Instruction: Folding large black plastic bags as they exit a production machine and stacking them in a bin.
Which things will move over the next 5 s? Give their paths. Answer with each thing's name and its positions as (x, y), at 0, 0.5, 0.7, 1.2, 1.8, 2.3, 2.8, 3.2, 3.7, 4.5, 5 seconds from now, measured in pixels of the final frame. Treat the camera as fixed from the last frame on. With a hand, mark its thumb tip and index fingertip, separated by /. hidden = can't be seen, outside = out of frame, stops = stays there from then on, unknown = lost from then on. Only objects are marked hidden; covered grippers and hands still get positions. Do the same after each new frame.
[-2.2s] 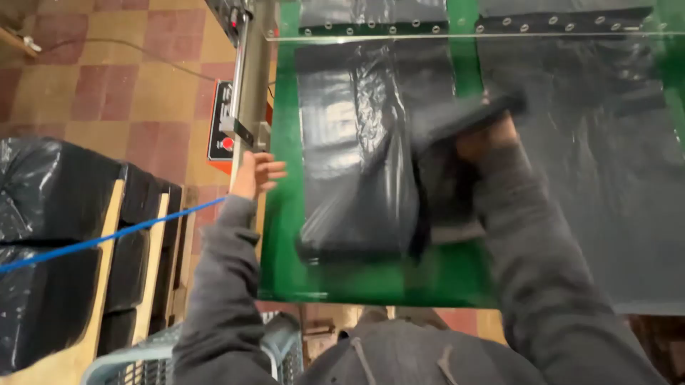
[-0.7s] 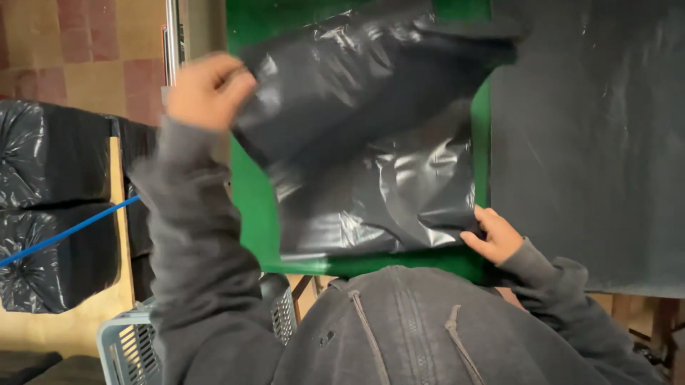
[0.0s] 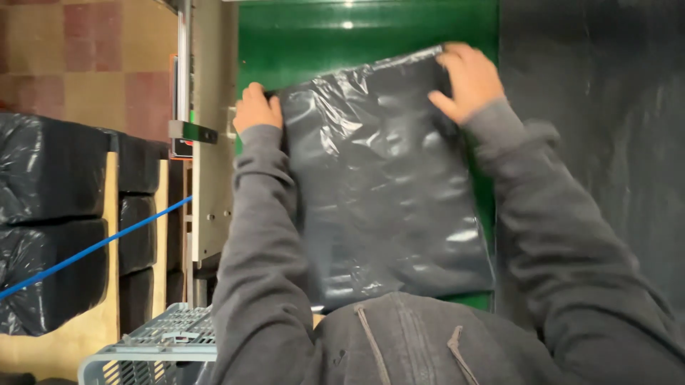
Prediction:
black plastic bag stack: (380, 182) (372, 179) (393, 212) (399, 233) (420, 243) (381, 219) (401, 195) (392, 186) (389, 192) (377, 217) (377, 217)
black plastic bag stack: (599, 139) (599, 139) (599, 139) (599, 139) (599, 139) (599, 139) (599, 139) (599, 139) (599, 139) (568, 225) (635, 367)
left hand: (276, 100)/(263, 94) (309, 132)/(338, 135) (276, 146)/(333, 152) (303, 194)/(302, 181) (386, 222)/(380, 194) (324, 270)/(327, 255) (367, 159)/(375, 204) (338, 176)/(326, 177) (336, 173)/(323, 178) (446, 277)/(439, 263) outside
right hand: (427, 99)/(438, 59) (396, 83)/(392, 61) (452, 170)/(442, 160) (477, 278)/(463, 273) (356, 223)/(363, 189) (387, 207)/(392, 185) (427, 234)/(427, 238) (414, 225)/(414, 221) (428, 207)/(427, 205) (578, 268)/(580, 261) (640, 302)/(618, 283)

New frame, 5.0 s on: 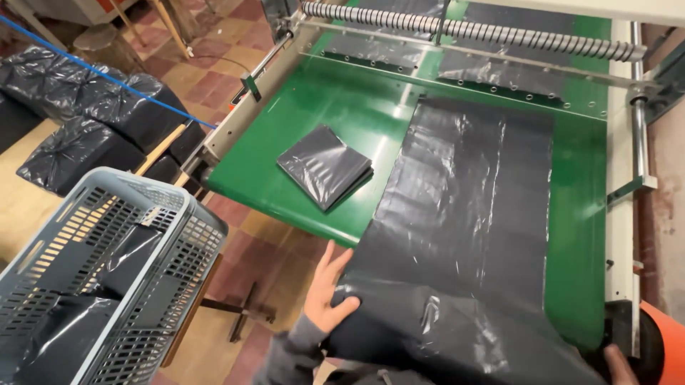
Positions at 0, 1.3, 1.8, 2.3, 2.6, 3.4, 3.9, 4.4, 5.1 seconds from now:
black plastic bag stack: (325, 167) (325, 167) (325, 167) (325, 167) (325, 167) (325, 167) (325, 167) (345, 175) (374, 187)
black plastic bag stack: (466, 241) (505, 170) (494, 171) (508, 191) (514, 196) (541, 254) (543, 246) (379, 173) (358, 170)
left hand: (359, 303)/(355, 264) (427, 175)/(427, 162) (433, 175)/(445, 184) (406, 177)/(416, 189) (438, 267)/(440, 250) (484, 235)/(469, 238) (509, 223)/(501, 214) (364, 163)/(355, 164) (365, 175)/(346, 160)
right hand: (553, 364)/(536, 349) (553, 163)/(575, 150) (521, 168)/(523, 160) (540, 285)/(532, 268) (496, 290)/(501, 254) (560, 314)/(552, 309) (578, 295)/(577, 294) (428, 198)/(436, 189) (363, 246)/(361, 210)

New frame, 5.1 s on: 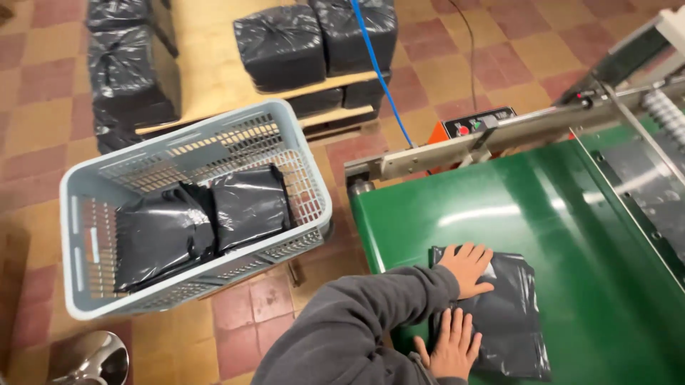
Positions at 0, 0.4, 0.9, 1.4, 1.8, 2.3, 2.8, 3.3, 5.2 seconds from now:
black plastic bag stack: (487, 319) (467, 321) (213, 201) hidden hidden hidden hidden hidden hidden
black plastic bag stack: (492, 310) (475, 314) (226, 204) (218, 242) (234, 227) (215, 226) (163, 190) stops
left hand: (491, 286)/(489, 249) (469, 294)/(472, 276) (232, 143)/(210, 133) (205, 180)/(187, 178) (219, 177)/(205, 176) (213, 175)/(206, 158) (422, 184)/(426, 157) (448, 166)/(449, 138) (529, 233)/(535, 219)
right hand: (417, 339)/(450, 314) (490, 331)/(503, 309) (231, 214)/(240, 208) (186, 282)/(196, 276) (163, 283)/(163, 279) (243, 250)/(236, 237) outside/(387, 380) outside outside

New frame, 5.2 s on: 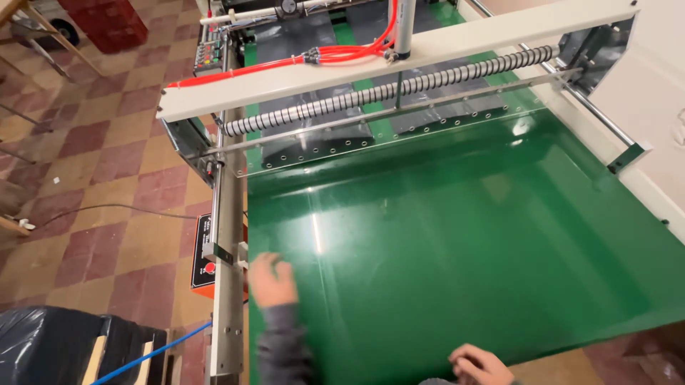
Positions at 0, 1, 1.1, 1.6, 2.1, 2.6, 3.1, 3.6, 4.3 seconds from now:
left hand: (283, 266)/(271, 259) outside outside outside/(649, 380) outside outside outside outside outside
right hand: (462, 359)/(454, 358) outside/(500, 364) outside/(511, 376) outside/(633, 353) outside outside outside outside outside

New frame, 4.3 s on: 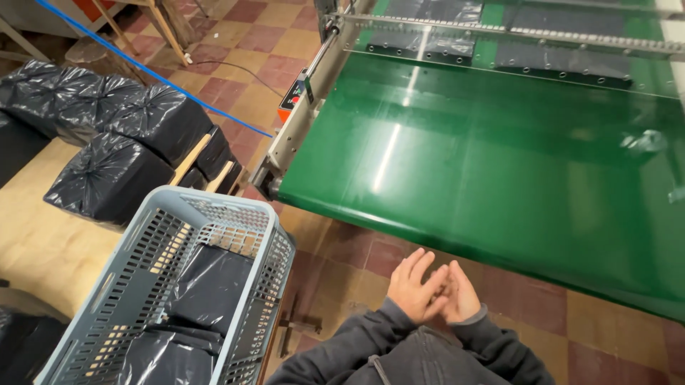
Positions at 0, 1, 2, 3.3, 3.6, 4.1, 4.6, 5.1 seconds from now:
black plastic bag stack: (425, 30) (425, 30) (386, 167) (410, 109) (416, 131) (401, 144) (419, 161) (413, 174)
black plastic bag stack: (564, 45) (564, 45) (564, 223) (576, 141) stops
left hand: (445, 295)/(444, 267) (364, 238)/(374, 248) (343, 230)/(342, 246) (339, 151)/(328, 153) (343, 162)/(337, 167) (420, 153)/(416, 129) (381, 124)/(396, 133) (346, 135)/(355, 146)
right hand: (454, 264)/(438, 272) (538, 285)/(528, 290) (555, 300)/(554, 308) (457, 174)/(473, 163) (473, 198)/(483, 188) (450, 110)/(458, 93) (446, 105)/(446, 95) (465, 201)/(457, 196)

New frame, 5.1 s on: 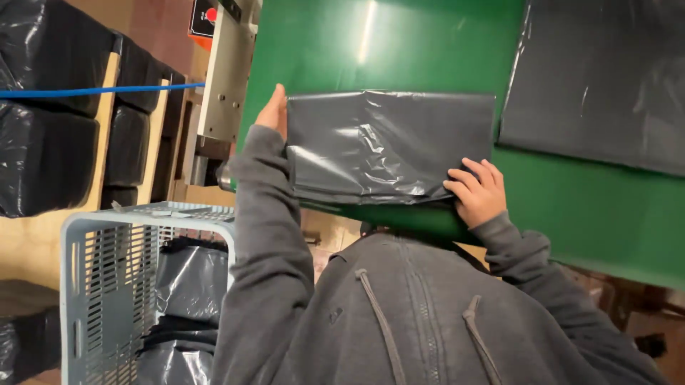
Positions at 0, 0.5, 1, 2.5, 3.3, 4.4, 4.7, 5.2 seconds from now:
black plastic bag stack: (387, 148) (378, 130) (402, 140) (390, 160) stops
black plastic bag stack: (599, 80) (599, 80) (599, 80) (604, 98) (597, 142) (641, 159) (632, 159) outside
left hand: (283, 85)/(300, 92) (330, 193)/(327, 191) (346, 144)/(334, 143) (473, 147)/(462, 143) (436, 58)/(462, 75) (580, 109)/(570, 148) (581, 127)/(555, 126) (657, 227)/(660, 210)
right hand: (457, 187)/(447, 183) (352, 201)/(343, 171) (438, 170)/(434, 166) (683, 28)/outside (668, 182)/(658, 175) (632, 215)/(630, 210) (640, 198)/(625, 190) (655, 207)/(677, 179)

